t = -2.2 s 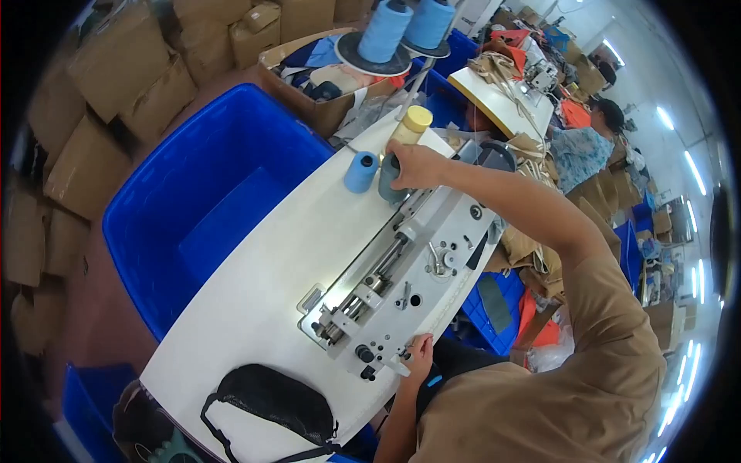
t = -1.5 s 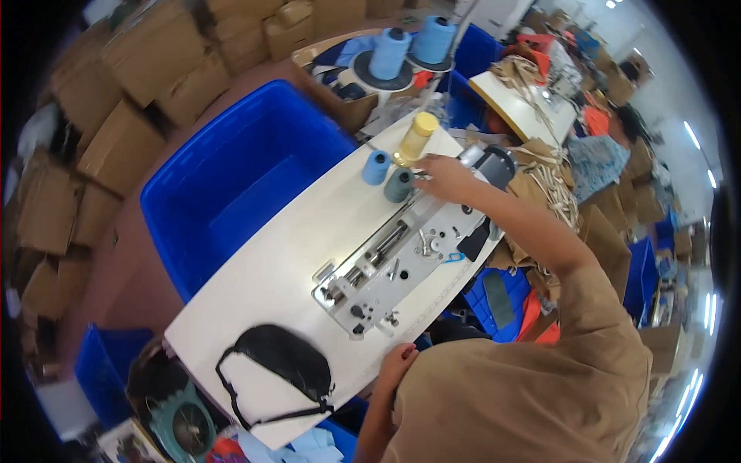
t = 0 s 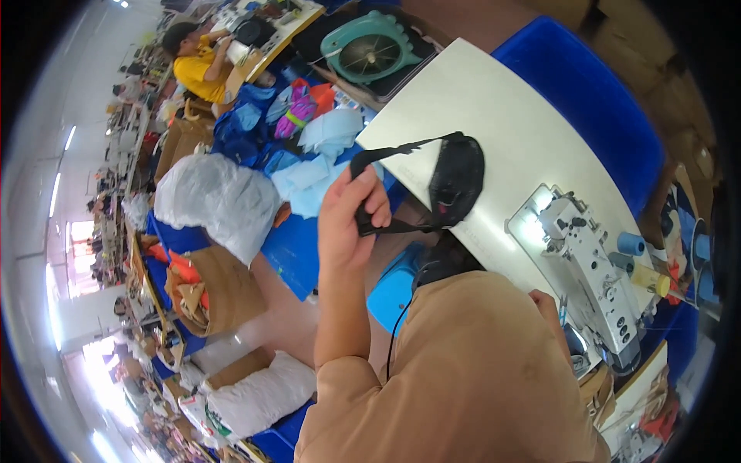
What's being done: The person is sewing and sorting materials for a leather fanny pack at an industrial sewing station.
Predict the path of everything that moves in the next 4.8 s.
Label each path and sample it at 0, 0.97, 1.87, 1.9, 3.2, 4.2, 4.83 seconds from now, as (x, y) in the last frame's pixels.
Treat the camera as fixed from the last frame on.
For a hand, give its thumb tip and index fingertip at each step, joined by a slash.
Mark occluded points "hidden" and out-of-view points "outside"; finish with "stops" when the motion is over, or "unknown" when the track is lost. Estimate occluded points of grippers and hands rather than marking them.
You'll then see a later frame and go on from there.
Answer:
black fanny pack: (456, 178) (289, 258) (292, 242) stops
white plastic bag of green leather pieces: (218, 203) (218, 203) (218, 203) (218, 203) (218, 198) (224, 203) (221, 187)
left hand: (367, 172)/(376, 172) (221, 262)/(225, 264) (275, 253)/(271, 255) (272, 253)/(266, 254) (236, 204)/(236, 205) (197, 223)/(179, 228) (158, 216)/(158, 213)
right hand: (526, 299)/(527, 301) (483, 253)/(487, 255) (420, 217)/(429, 219) (422, 218)/(431, 220) (439, 219)/(446, 222) (227, 166)/(227, 167) (228, 117)/(228, 118)

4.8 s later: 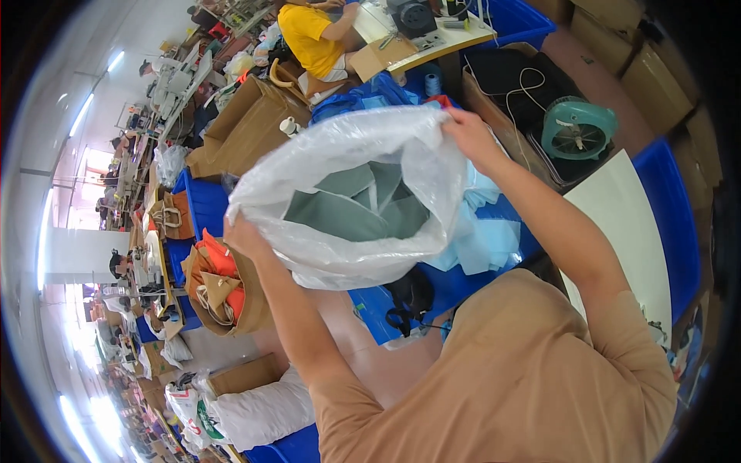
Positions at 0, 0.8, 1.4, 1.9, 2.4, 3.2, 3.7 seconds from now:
white plastic bag of green leather pieces: (353, 203) (355, 210) (353, 226) (357, 224) (360, 214) stops
left hand: (242, 212)/(240, 205) (357, 230)/(335, 212) (391, 225)/(378, 192) (349, 239)/(346, 232) (362, 211)/(361, 207) (393, 189)/(392, 192) (520, 339)/(513, 331)
right hand: (443, 128)/(434, 127) (412, 147)/(407, 147) (407, 166)/(398, 162) (441, 134)/(431, 127) (475, 173)/(475, 151) (535, 387)/(535, 391) (533, 422)/(534, 419)

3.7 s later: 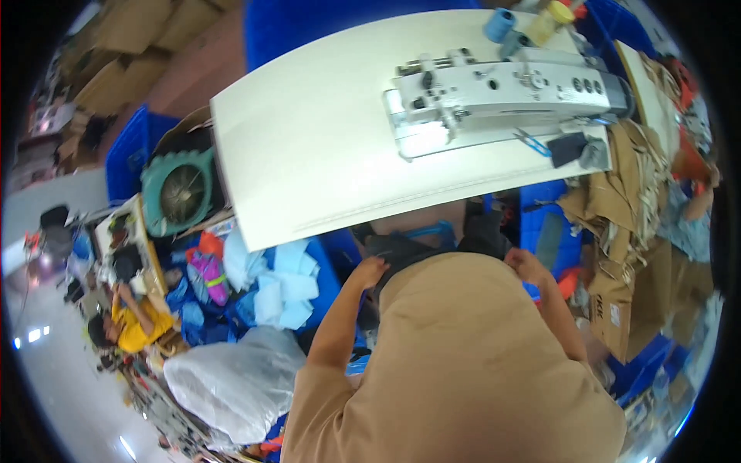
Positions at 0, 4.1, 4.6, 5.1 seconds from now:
left hand: (390, 267)/(382, 270) (318, 192)/(311, 186) (316, 193)/(309, 187) (313, 197)/(306, 189)

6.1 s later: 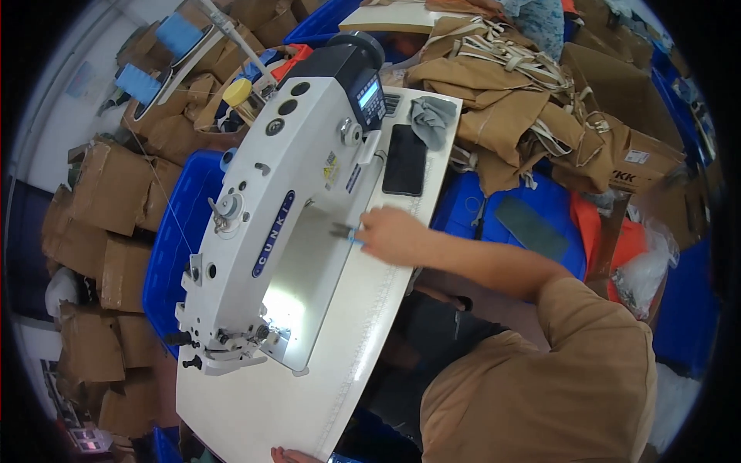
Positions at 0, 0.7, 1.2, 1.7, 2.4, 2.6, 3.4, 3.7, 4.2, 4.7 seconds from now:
blue thread snips: (351, 235) (331, 236) stops
length of light blue thread: hidden hidden (279, 329) (280, 329) (424, 330) (462, 324) (453, 317) (466, 322) (368, 359) (405, 355)
left hand: (284, 451)/(277, 449) (287, 455)/(277, 451) (286, 449)/(279, 445) (281, 424)/(277, 416) (313, 347)/(319, 336) (395, 361)/(400, 355) (339, 337)/(345, 318) (356, 361)/(369, 355) (371, 368)/(372, 361) (340, 355)/(341, 335)
right hand: (368, 246)/(365, 238) (343, 308)/(330, 297) (286, 330)/(281, 322) (291, 331)/(283, 332) (519, 301)/(514, 305) (468, 310)/(460, 312) (541, 296)/(537, 302) (472, 297)/(466, 301) (348, 351)/(336, 358) (437, 351)/(431, 363)

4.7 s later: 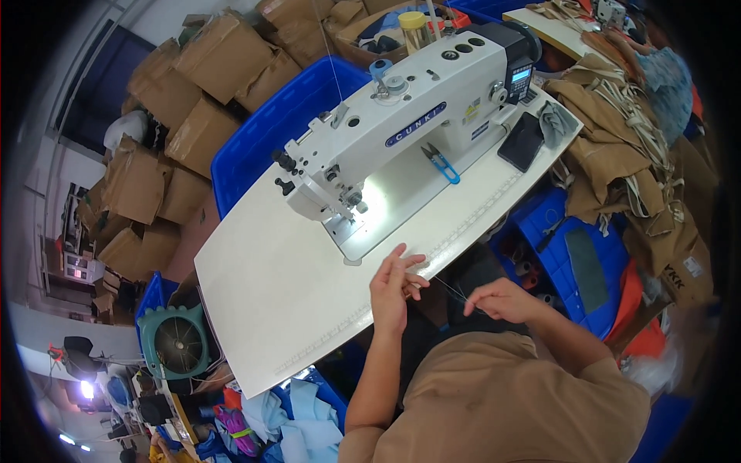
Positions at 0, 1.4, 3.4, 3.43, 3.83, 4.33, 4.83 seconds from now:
blue thread snips: (441, 164) (441, 164) (516, 156) (518, 155) (433, 204) (384, 232) (433, 204)
length of light blue thread: (452, 291) (464, 274) (486, 201) (487, 200) (399, 222) (371, 239) (388, 235)
left hand: (400, 260)/(406, 248) (399, 256)/(399, 252) (365, 243)/(364, 243) (364, 243)/(364, 243) stops
right hand: (478, 303)/(467, 311) (496, 262)/(490, 266) (504, 159)/(514, 168) (507, 160)/(516, 170) (424, 219)/(440, 201) (387, 242)/(400, 228) (421, 184)/(419, 201)

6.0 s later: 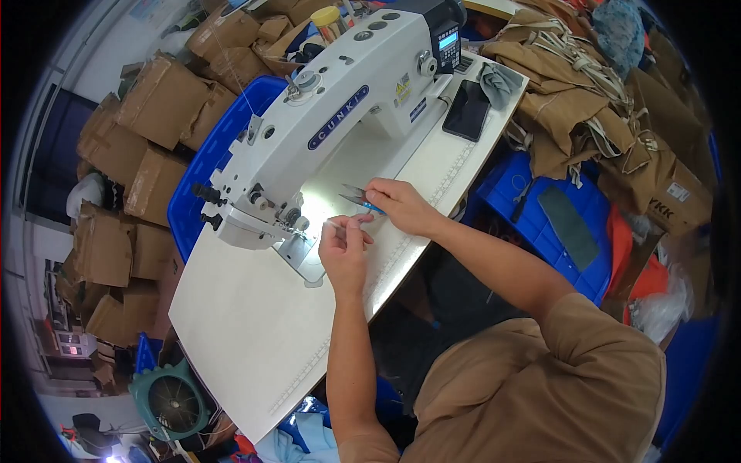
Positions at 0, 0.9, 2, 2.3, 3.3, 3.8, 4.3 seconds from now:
blue thread snips: (365, 200) (367, 218) (402, 161) (409, 160) stops
length of light blue thread: (362, 230) (350, 234) (335, 334) (360, 341) (379, 294) (388, 314) (340, 337)
left hand: (354, 219)/(355, 219) (327, 217)/(332, 222) (275, 356)/(282, 358) (341, 333)/(345, 339) (397, 314)/(377, 241) (404, 331)/(411, 316) (312, 335)/(323, 344)
right hand: (369, 195)/(367, 202) (373, 198)/(371, 196) (420, 152)/(412, 148) (353, 322)/(330, 310) (380, 290)/(375, 299) (384, 313)/(387, 329) (358, 332)/(358, 346)

